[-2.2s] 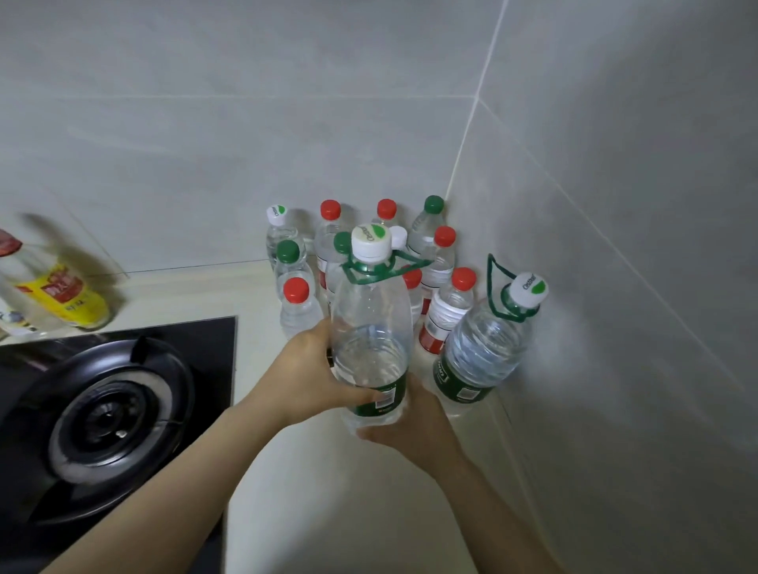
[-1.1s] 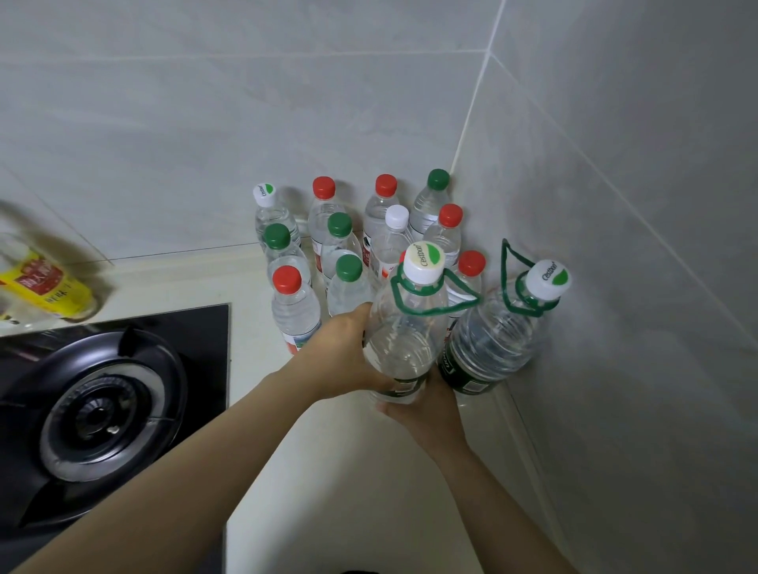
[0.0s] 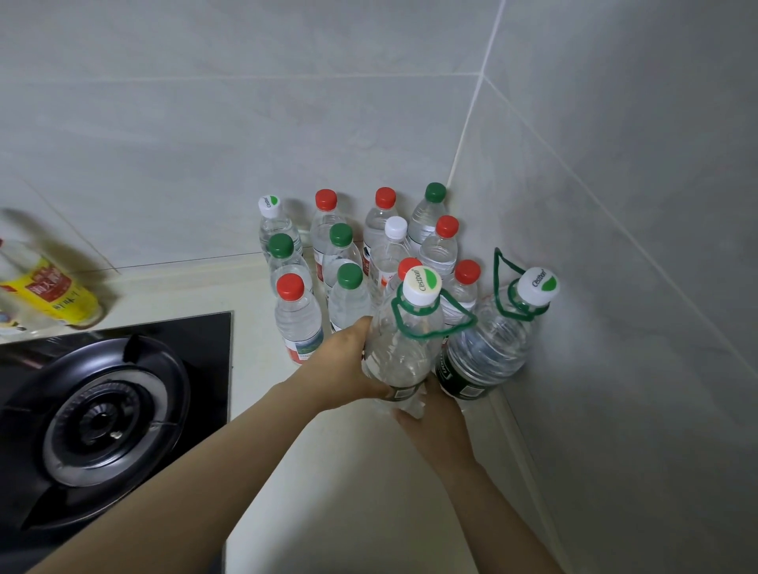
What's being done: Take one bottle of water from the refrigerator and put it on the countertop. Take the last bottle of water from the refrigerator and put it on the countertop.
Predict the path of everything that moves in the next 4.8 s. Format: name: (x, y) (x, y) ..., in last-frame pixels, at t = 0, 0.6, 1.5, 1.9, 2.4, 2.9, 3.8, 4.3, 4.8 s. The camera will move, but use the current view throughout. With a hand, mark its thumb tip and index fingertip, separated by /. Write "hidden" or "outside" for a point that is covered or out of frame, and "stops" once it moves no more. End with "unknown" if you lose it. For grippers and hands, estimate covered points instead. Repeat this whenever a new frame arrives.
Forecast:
large clear water bottle with green label and handle, nearly empty: (405, 341) (395, 381) (395, 381) (395, 381) hidden hidden hidden hidden hidden
left hand: (402, 390)/(387, 325) (336, 424)/(335, 384) (260, 468)/(248, 412) outside/(40, 518) unknown
right hand: (394, 411)/(411, 372) (426, 431)/(433, 398) (362, 427)/(349, 387) (218, 474)/(192, 432) unknown

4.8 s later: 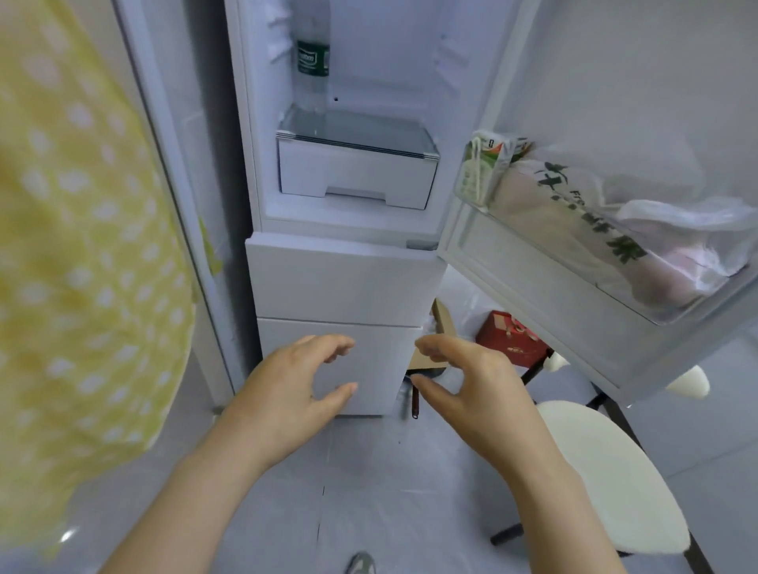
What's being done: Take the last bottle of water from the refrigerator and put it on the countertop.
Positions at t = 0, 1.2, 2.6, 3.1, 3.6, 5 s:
large clear water bottle with green label and handle, nearly full: (313, 54) (313, 54) (313, 54) (312, 49) (310, 56) (323, 71)
left hand: (354, 380)/(358, 339) (328, 168)/(330, 153) (323, 67)/(311, 48) (331, 20)/(308, 5) (328, 30)/(302, 4) (340, 34)/(319, 23)
right hand: (415, 375)/(414, 337) (358, 175)/(358, 162) (344, 100)/(349, 90) (335, 87)/(341, 76) (328, 87)/(338, 72) (314, 95)/(325, 78)

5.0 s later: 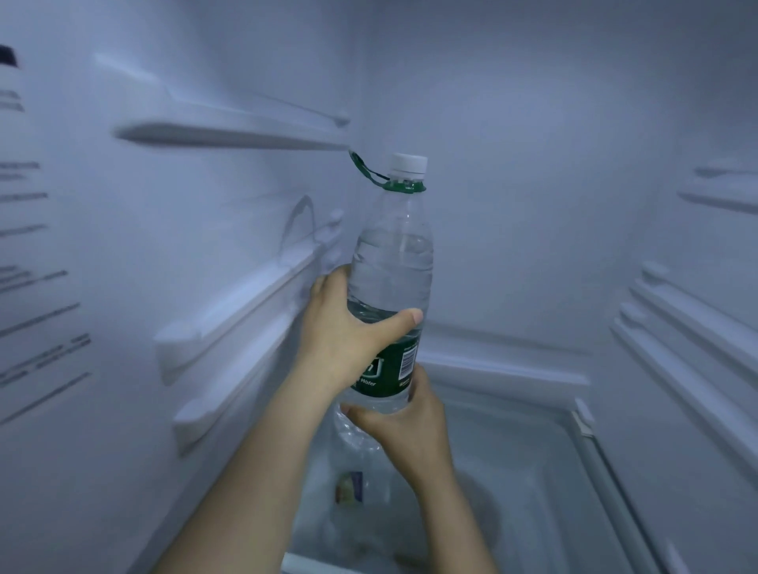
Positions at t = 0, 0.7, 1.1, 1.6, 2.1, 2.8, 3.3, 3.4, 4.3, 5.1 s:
large clear water bottle with green label and handle, nearly full: (387, 305) (424, 369) (435, 407) (492, 518) hidden hidden hidden hidden hidden hidden
left hand: (422, 313)/(376, 273) (504, 454)/(434, 368) outside/(454, 433) unknown
right hand: (348, 413)/(381, 362) outside/(408, 480) outside/(422, 568) outside unknown

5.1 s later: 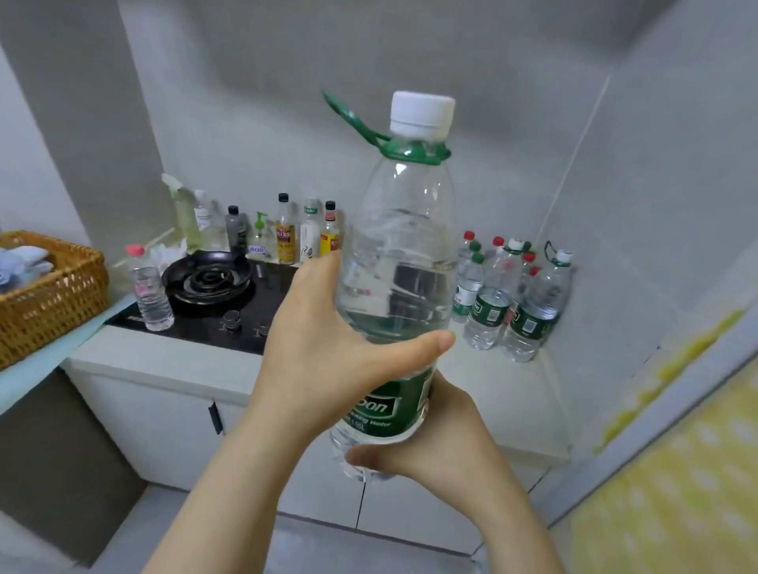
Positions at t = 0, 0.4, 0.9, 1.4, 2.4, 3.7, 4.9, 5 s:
large clear water bottle with green label and handle, nearly full: (394, 291) (391, 224) (482, 185) (477, 177) (469, 191) (460, 235) (460, 244) (460, 245)
left hand: (456, 341)/(399, 270) (440, 280)/(410, 237) (503, 230)/(473, 203) (493, 220)/(473, 199) (476, 235)/(468, 217) (463, 274)/(464, 248) (459, 281)/(463, 255) (459, 281)/(463, 253)
right hand: (353, 462)/(384, 386) (364, 383)/(400, 337) (436, 311)/(455, 281) (438, 286)/(454, 263) (437, 282)/(452, 266) (432, 311)/(448, 301) (442, 324)/(452, 309) (444, 326)/(454, 312)

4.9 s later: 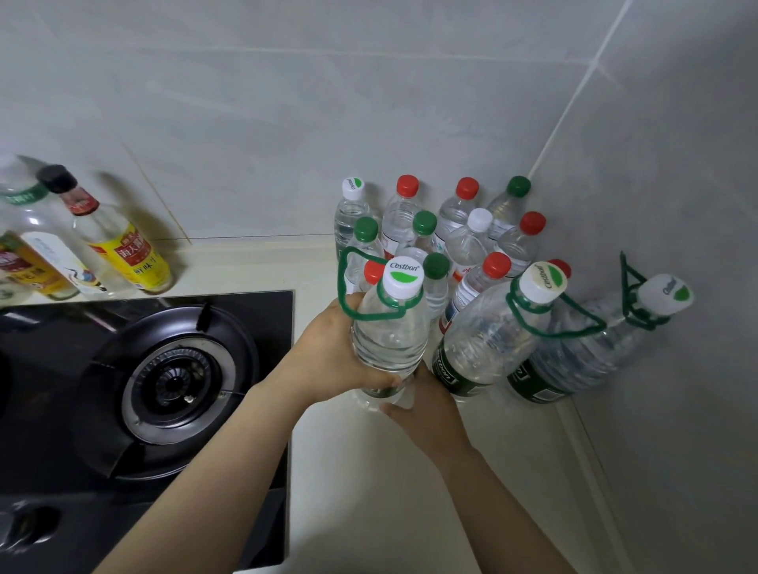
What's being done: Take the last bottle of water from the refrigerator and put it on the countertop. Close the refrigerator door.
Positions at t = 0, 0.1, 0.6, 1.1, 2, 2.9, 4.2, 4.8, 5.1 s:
large clear water bottle with green label and handle, nearly full: (391, 334) (391, 335) (389, 377) (389, 377) (389, 377) (389, 377) hidden hidden hidden
left hand: (405, 378)/(404, 308) (403, 378)/(404, 309) (374, 399)/(355, 333) (329, 346)/(329, 272) (368, 430)/(307, 253) unknown
right hand: (383, 406)/(397, 358) (388, 407)/(401, 362) (422, 421)/(429, 382) (479, 399)/(484, 354) (547, 284)/(554, 179) unknown

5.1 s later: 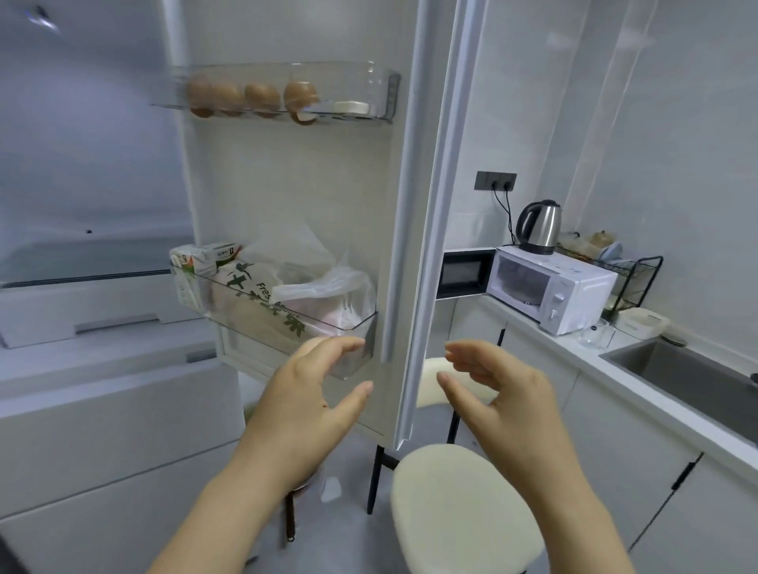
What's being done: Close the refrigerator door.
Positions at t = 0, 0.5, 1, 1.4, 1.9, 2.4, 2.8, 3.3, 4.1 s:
white upper refrigerator door: (314, 201) (314, 201) (321, 230) (267, 248) (133, 260) (87, 198) (53, 198) (69, 203) (109, 198)
left hand: (369, 383)/(369, 341) (362, 353)/(347, 315) (296, 381)/(283, 350) (133, 407)/(130, 384) outside outside outside outside outside
right hand: (443, 381)/(442, 355) (444, 335)/(442, 314) (389, 313)/(401, 278) (237, 339)/(234, 317) outside/(28, 294) outside outside outside outside

